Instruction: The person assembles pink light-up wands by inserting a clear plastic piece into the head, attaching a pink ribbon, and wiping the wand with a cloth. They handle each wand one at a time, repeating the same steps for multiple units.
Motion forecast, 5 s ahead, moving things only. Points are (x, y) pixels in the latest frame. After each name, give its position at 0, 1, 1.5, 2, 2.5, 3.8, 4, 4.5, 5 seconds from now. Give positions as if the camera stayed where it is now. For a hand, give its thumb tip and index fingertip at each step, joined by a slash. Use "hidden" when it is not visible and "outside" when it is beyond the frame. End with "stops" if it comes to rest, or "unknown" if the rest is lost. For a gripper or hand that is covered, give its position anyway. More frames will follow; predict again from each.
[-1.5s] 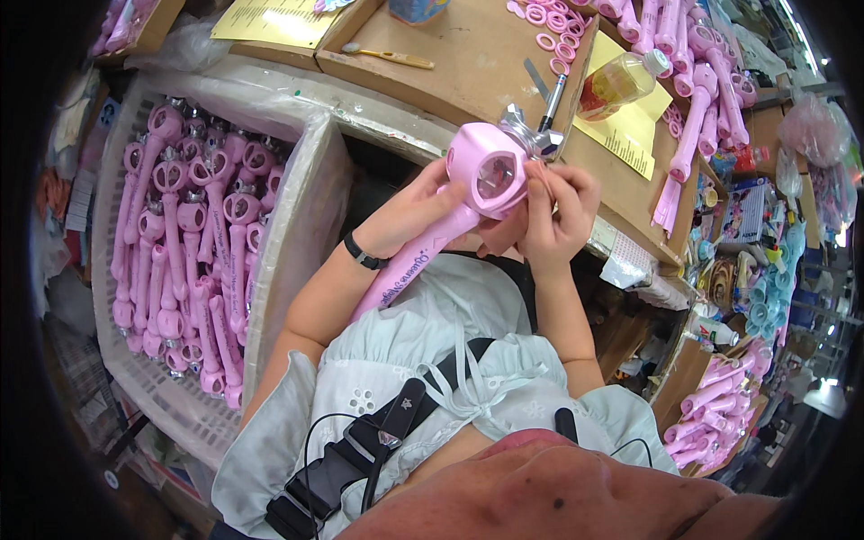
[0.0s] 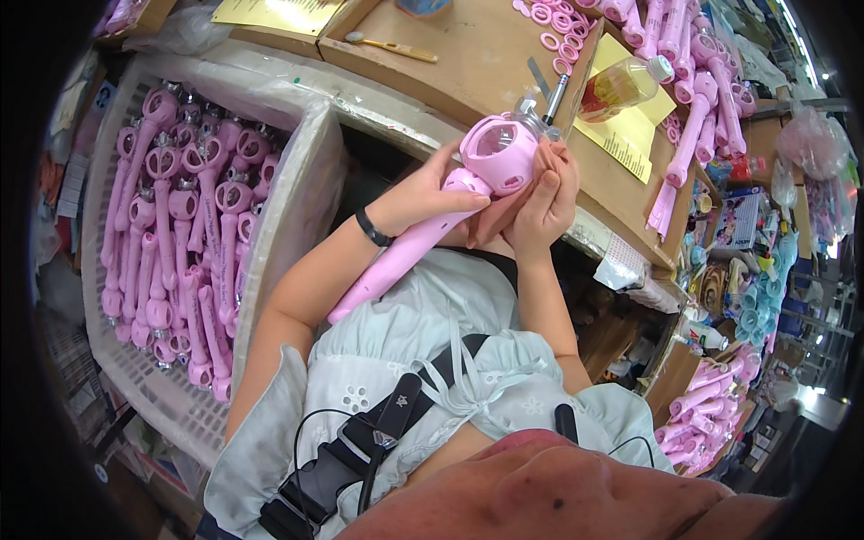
pink wand with silver crown: (451, 208) (455, 228) (447, 218) (456, 213) (452, 230) (432, 216) (433, 213) (446, 195) (302, 134)
salmon-orange cloth: (502, 212) (515, 237) (499, 214) (525, 213) (519, 235) (517, 240) (508, 242) (510, 223) (578, 132)
left hand: (482, 207)/(477, 150) (454, 233)/(495, 215) (458, 234)/(483, 180) (475, 233)/(475, 148) (446, 182)/(489, 203) (425, 235)/(444, 152) (434, 243)/(436, 146) (458, 244)/(416, 129) (263, 156)/(294, 85)
right hand: (547, 171)/(540, 151) (557, 228)/(546, 199) (484, 250)/(483, 214) (556, 211)/(543, 177) (557, 222)/(532, 181) (569, 225)/(540, 209) (530, 224)/(522, 206) (478, 234)/(515, 190) (574, 126)/(611, 151)

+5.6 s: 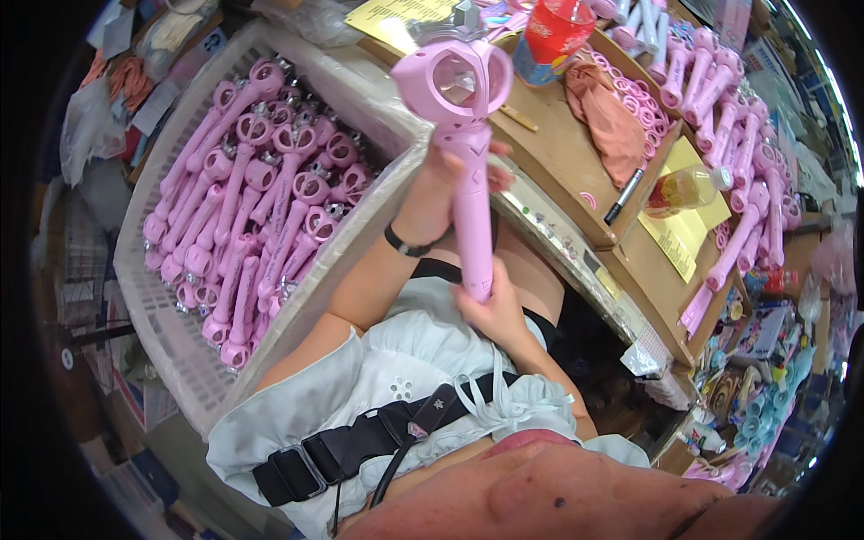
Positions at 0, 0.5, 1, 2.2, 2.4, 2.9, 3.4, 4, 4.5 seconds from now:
pink wand with silver crown: (467, 151) (495, 168) (490, 175) (480, 177) (460, 175) (456, 162) (491, 176) (496, 159) (504, 163)
left hand: (440, 151)/(481, 128) (503, 180)/(513, 155) (510, 202)/(513, 175) (476, 190)/(502, 166) (406, 149)/(481, 141) (420, 120)/(471, 130) (452, 131)/(508, 143) (501, 171)/(522, 137) (514, 190)/(526, 158)
right hand: (457, 293)/(474, 256) (472, 293)/(501, 262) (475, 294)/(502, 267) (560, 282)/(576, 261) (642, 260)/(651, 250) (651, 256)/(655, 256) (576, 228)/(577, 213) (456, 291)/(470, 266) (459, 289)/(476, 268)

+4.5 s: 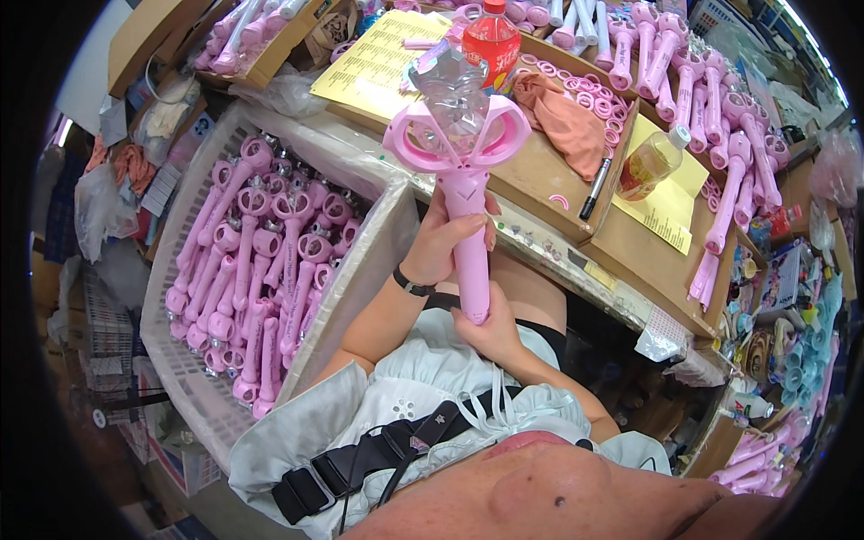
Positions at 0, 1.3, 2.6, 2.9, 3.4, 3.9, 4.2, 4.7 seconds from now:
pink wand with silver crown: (464, 186) (468, 193) (455, 192) (467, 210) (485, 222) (495, 233) (493, 245) (453, 220)
small white pick tool: hidden hidden (505, 204) (517, 230) (524, 248) (517, 248) (513, 249) (505, 250)
left hand: (467, 206)/(477, 176) (480, 217)/(484, 188) (465, 176)/(440, 128) (505, 219)/(451, 146) (514, 245)/(462, 165) (515, 253)/(486, 172) (512, 271)/(496, 185) (452, 183)/(474, 177)
right hand: (454, 312)/(468, 290) (458, 317)/(473, 300) (518, 220)/(523, 206) (524, 239)/(528, 226) (533, 246)/(520, 251) (512, 267)/(514, 266) (513, 282)/(508, 302) (505, 257)/(508, 259)

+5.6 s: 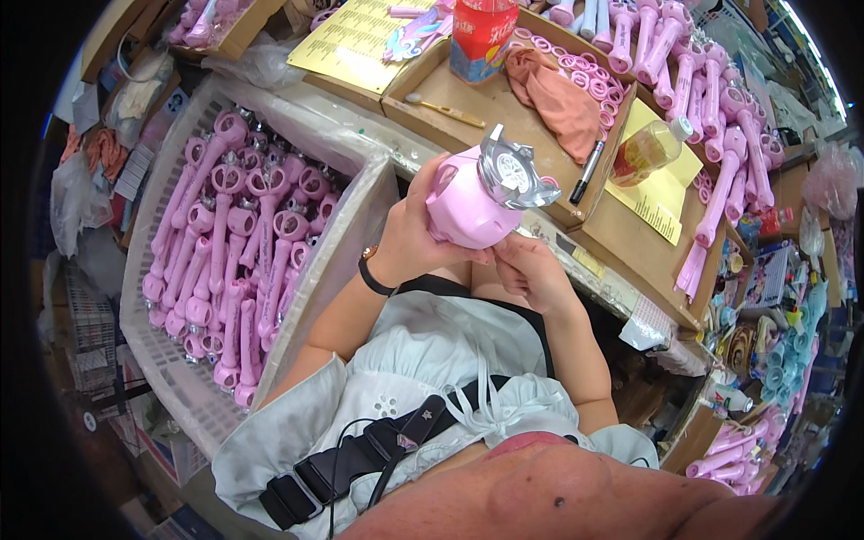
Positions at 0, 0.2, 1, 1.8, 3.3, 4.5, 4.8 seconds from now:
pink wand with silver crown: (466, 209) (462, 204) (460, 195) (463, 162) (452, 170) (417, 215) (416, 220)
small white pick tool: (489, 237) (488, 238) (483, 234) (495, 290) (506, 284) (607, 233) (607, 233)
left hand: (486, 256)/(440, 154) (487, 253)/(434, 153) (479, 237)/(426, 146) (464, 174)/(481, 153) (432, 131)/(395, 100) (330, 195)/(404, 154) (329, 200)/(399, 158)
right hand: (500, 238)/(487, 257) (493, 244)/(483, 245) (491, 247)/(497, 239) (453, 294)/(486, 285) (477, 294)/(502, 277) (639, 209)/(648, 194) (643, 200)/(649, 188)

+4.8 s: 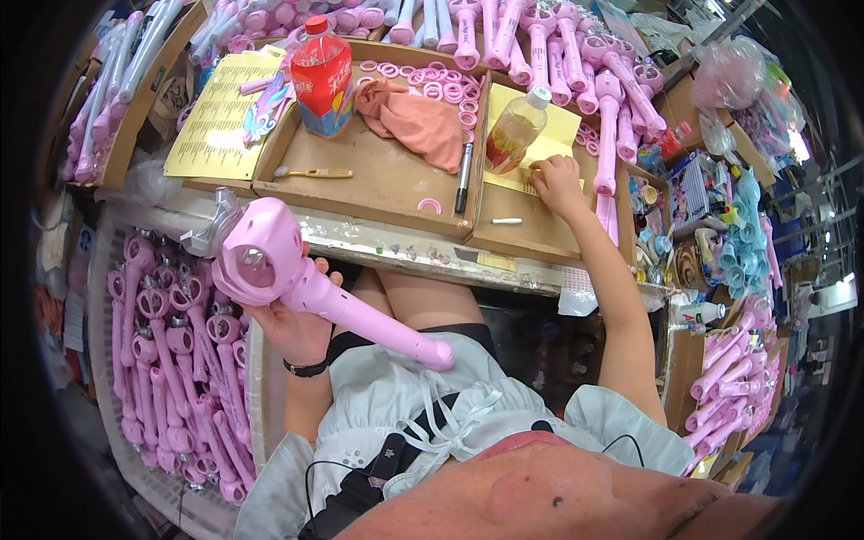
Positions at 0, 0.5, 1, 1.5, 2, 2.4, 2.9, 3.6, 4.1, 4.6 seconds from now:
left hand: (235, 303)/(280, 240) (243, 298)/(294, 237) stops
right hand: (532, 178)/(534, 165) (534, 177)/(536, 170) (534, 180)/(536, 174) (530, 183)/(533, 170) (531, 182)/(530, 167) (531, 183)/(530, 170) (532, 183)/(539, 166) (538, 175)/(540, 171) (558, 161)/(559, 160) (593, 180)/(594, 179)

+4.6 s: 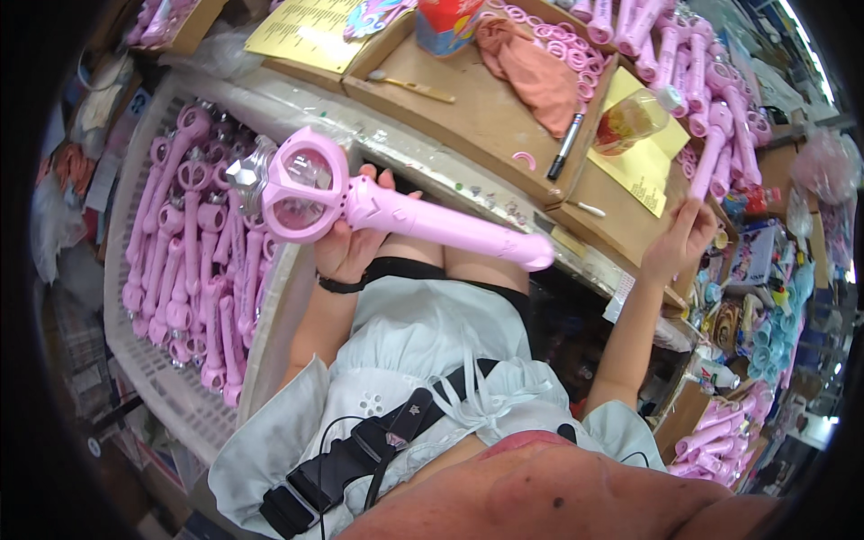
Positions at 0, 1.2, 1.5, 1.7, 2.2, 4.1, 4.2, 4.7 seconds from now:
pink wand with silver crown: (381, 209) (395, 223) (397, 222) (395, 221) (396, 223) (464, 128) (473, 114) (447, 148)
clear printed label sticker: hidden (502, 234) (501, 234) (500, 231) (497, 231) (477, 220) (485, 211) hidden
left hand: (338, 230)/(347, 156) (319, 269)/(323, 166) (319, 270)/(324, 165) (320, 268)/(325, 165) (325, 265)/(323, 167) (482, 171)/(511, 211) (456, 167)/(493, 193) (468, 182)/(467, 154)
right hand: (688, 203)/(690, 203) (528, 238)/(535, 234) (527, 238)/(534, 235) (526, 237)/(533, 234) (522, 236)/(532, 235) (450, 291)/(443, 259) (460, 262)/(470, 235) (455, 297)/(443, 262)

